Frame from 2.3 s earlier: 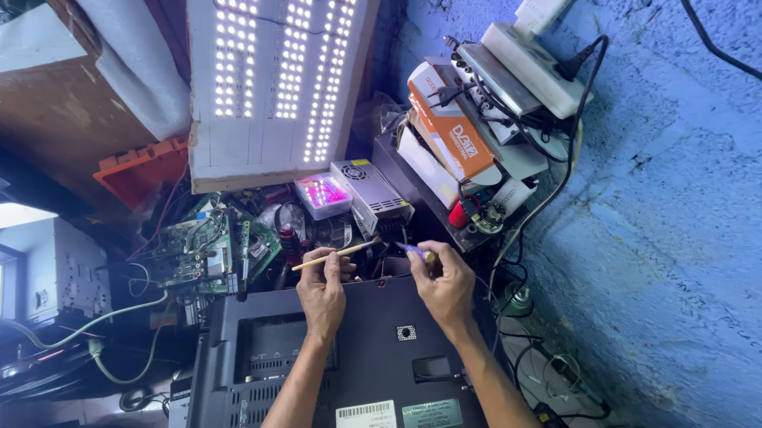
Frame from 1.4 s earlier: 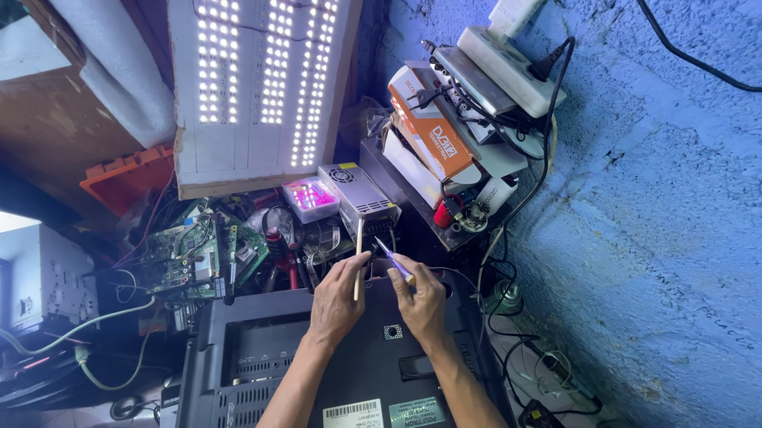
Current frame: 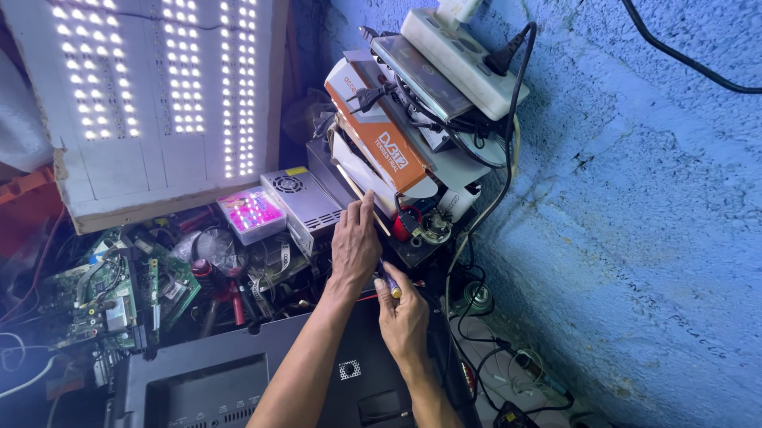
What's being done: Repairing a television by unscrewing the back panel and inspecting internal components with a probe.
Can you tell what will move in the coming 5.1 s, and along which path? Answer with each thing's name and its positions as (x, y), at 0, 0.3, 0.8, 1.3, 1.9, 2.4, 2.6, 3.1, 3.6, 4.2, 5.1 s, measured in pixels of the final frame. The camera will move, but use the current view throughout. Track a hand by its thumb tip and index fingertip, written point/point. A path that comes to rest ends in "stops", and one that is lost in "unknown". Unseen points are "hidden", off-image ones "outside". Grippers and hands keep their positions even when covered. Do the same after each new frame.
purple screwdriver with yellow cap: (387, 279) (387, 279) (387, 281) (386, 280) (386, 281) (386, 282) (386, 282) (385, 285) (342, 337) (333, 411) (335, 416)
black TV power cord: (428, 344) (428, 344) (428, 344) (428, 344) (428, 344) (428, 344) (428, 344) (428, 344) (428, 344) (428, 344) (445, 354)
left hand: (370, 217)/(369, 192) (365, 226)/(370, 193) (377, 218)/(369, 209) (381, 215)/(370, 198) (387, 218)/(369, 196) (386, 219)/(367, 196) (385, 219)/(367, 196) (361, 234)/(368, 231) (323, 340)/(331, 317) (340, 378)/(332, 367) (344, 380)/(340, 361)
right hand: (378, 280)/(383, 264) (378, 281)/(382, 265) (377, 281)/(383, 265) (377, 282)/(381, 266) (376, 282)/(380, 266) (375, 283)/(380, 266) (375, 283)/(380, 266) (373, 288)/(381, 271) (321, 352)/(324, 321) (458, 409)/(452, 385) (444, 408)/(428, 384)

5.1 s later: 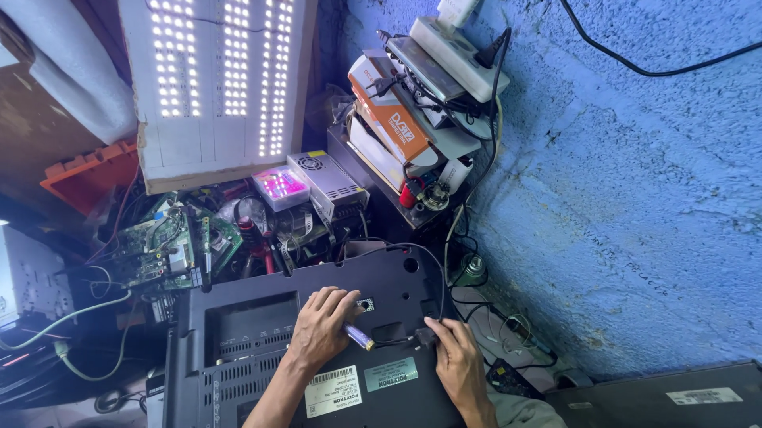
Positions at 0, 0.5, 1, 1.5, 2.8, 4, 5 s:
purple screwdriver with yellow cap: (355, 334) (366, 351) (363, 337) (348, 317) (354, 330) (311, 327) (345, 336)
black TV power cord: (441, 271) (371, 265) (351, 287) (373, 279) (368, 297) (368, 281) (395, 280)
left hand: (361, 308)/(358, 294) (380, 330)/(375, 300) (368, 310)/(365, 292) (353, 302)/(346, 275) (361, 303)/(349, 289) (323, 295)/(324, 296) (355, 309)/(352, 289)
right hand: (441, 337)/(428, 317) (396, 305)/(384, 287) (380, 311)/(393, 291) (399, 306)/(398, 290) (392, 312)/(388, 293) (404, 305)/(412, 283) (419, 306)/(422, 295)

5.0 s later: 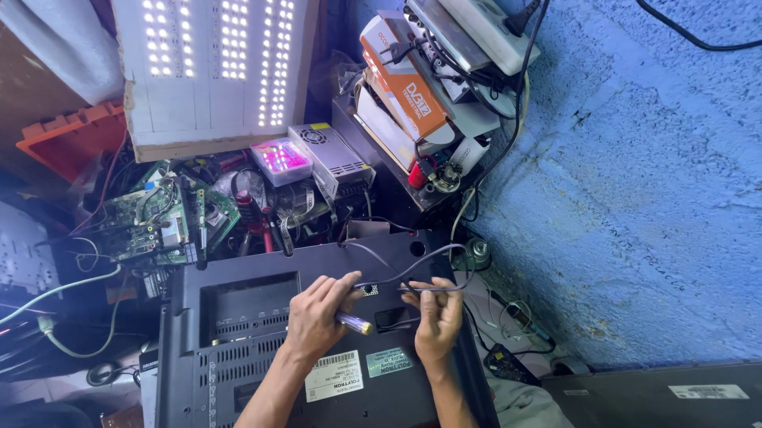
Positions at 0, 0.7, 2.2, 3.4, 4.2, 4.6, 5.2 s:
purple screwdriver with yellow cap: (350, 321) (370, 335) (296, 300) (304, 322) (232, 298) (289, 333) (258, 272)
black TV power cord: (411, 267) (418, 264) (374, 295) (343, 256) (319, 258) (355, 279) (352, 278)
left hand: (361, 293)/(359, 273) (371, 300)/(369, 286) (309, 275)/(316, 278) (325, 291)/(336, 284) (278, 290)/(301, 293) (324, 360)/(334, 371) (290, 271)/(306, 255)
right hand: (428, 293)/(432, 281) (450, 297)/(455, 288) (457, 295)/(446, 265) (382, 299)/(398, 272) (393, 274)/(411, 243) (358, 289)/(368, 260) (405, 282)/(392, 291)

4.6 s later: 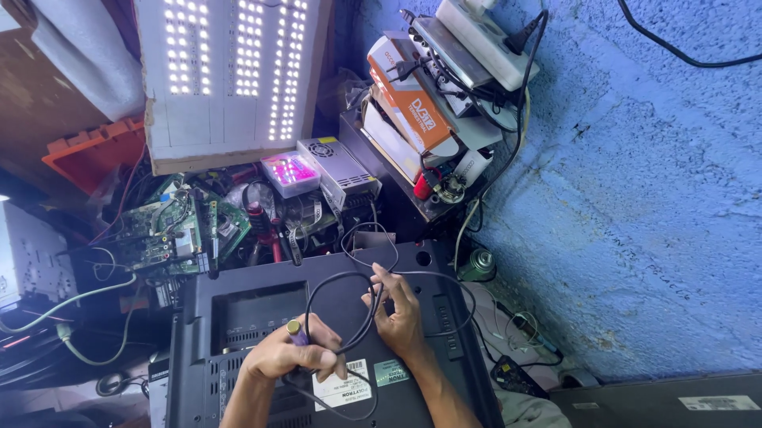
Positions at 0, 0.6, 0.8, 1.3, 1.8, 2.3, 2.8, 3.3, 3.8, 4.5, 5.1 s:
purple screwdriver with yellow cap: (300, 338) (268, 279) (286, 275) (312, 288) (334, 284) (346, 288) (338, 290) (246, 256) (322, 283) (312, 271) (317, 269)
black TV power cord: (363, 285) (360, 285) (361, 285) (369, 318) (372, 322) (379, 320) (366, 341) (354, 323) (356, 321) (363, 304) (360, 241)
left hand: (334, 363)/(343, 375) (300, 278)/(315, 263) (308, 275)/(317, 270) (333, 300)/(339, 285) (350, 301)/(328, 264) (362, 305)/(338, 264) (346, 294)/(340, 277) (254, 258)/(263, 258) (328, 291)/(315, 288) (327, 276)/(305, 288) (333, 271)/(318, 265)
right hand: (365, 296)/(375, 267) (411, 288)/(398, 297) (411, 284)/(411, 274) (409, 299)/(423, 253) (387, 287)/(413, 252) (406, 292)/(410, 269) (361, 284)/(348, 265) (352, 287)/(360, 277) (371, 273)/(363, 265) (383, 341)/(382, 287) (359, 259)/(360, 229)

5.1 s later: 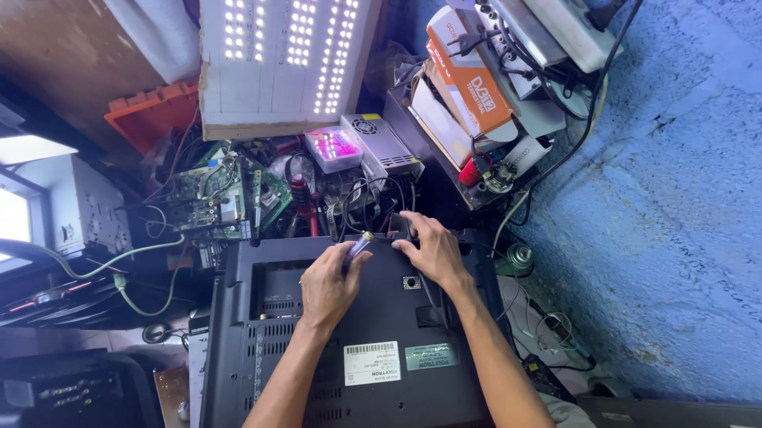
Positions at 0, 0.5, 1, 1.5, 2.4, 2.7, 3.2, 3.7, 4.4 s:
purple screwdriver with yellow cap: (355, 251) (361, 251) (360, 250) (363, 251) (358, 248) (354, 249) (352, 247) (345, 246) (329, 235)
black TV power cord: (399, 226) (410, 203) (399, 219) (403, 215) (425, 210) (432, 204) (434, 212) (436, 203) (425, 221)
left hand: (370, 254)/(356, 246) (372, 255)/(359, 248) (372, 256)/(359, 248) (374, 257)/(361, 250) (372, 255)/(359, 248) (367, 251)/(350, 247) (364, 251)/(347, 249) (339, 254)/(338, 247) (342, 238)/(350, 236)
right hand: (395, 245)/(400, 214) (404, 226)/(415, 196) (400, 234)/(401, 207) (408, 241)/(415, 210) (424, 214)/(444, 192) (435, 202)/(451, 184) (471, 243)/(464, 207) (445, 219)/(450, 209) (356, 283)/(359, 247)

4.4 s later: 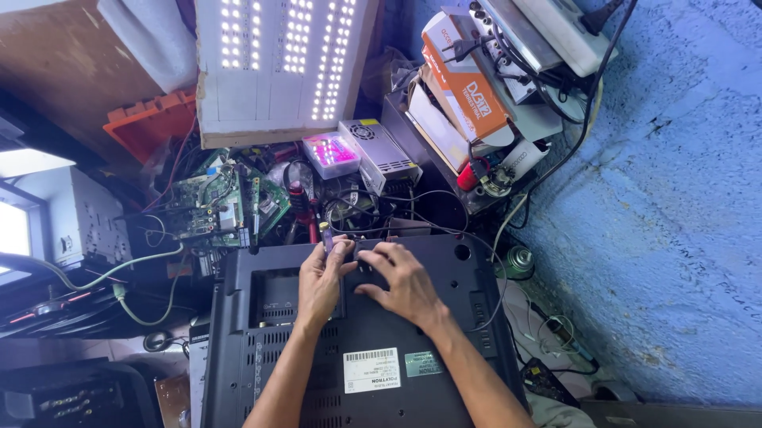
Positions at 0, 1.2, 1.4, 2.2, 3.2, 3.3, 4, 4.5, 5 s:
purple screwdriver with yellow cap: (327, 241) (316, 241) (316, 244) (376, 285) (462, 290) (463, 288) (461, 285) stops
black TV power cord: (423, 226) (440, 225) (450, 228) stops
left hand: (341, 244)/(349, 242) (327, 241)/(340, 242) (326, 245)/(343, 246) (376, 299)/(381, 245) (404, 292)/(399, 267) (403, 287)/(399, 267) (414, 200)/(418, 196) (424, 158)/(436, 148) (422, 159)/(427, 152)
right hand: (355, 289)/(358, 253) (399, 235)/(405, 239) (408, 251)/(408, 227) (398, 279)/(398, 276) (441, 254)/(427, 251) (444, 252)/(435, 252) (442, 250)/(432, 247) stops

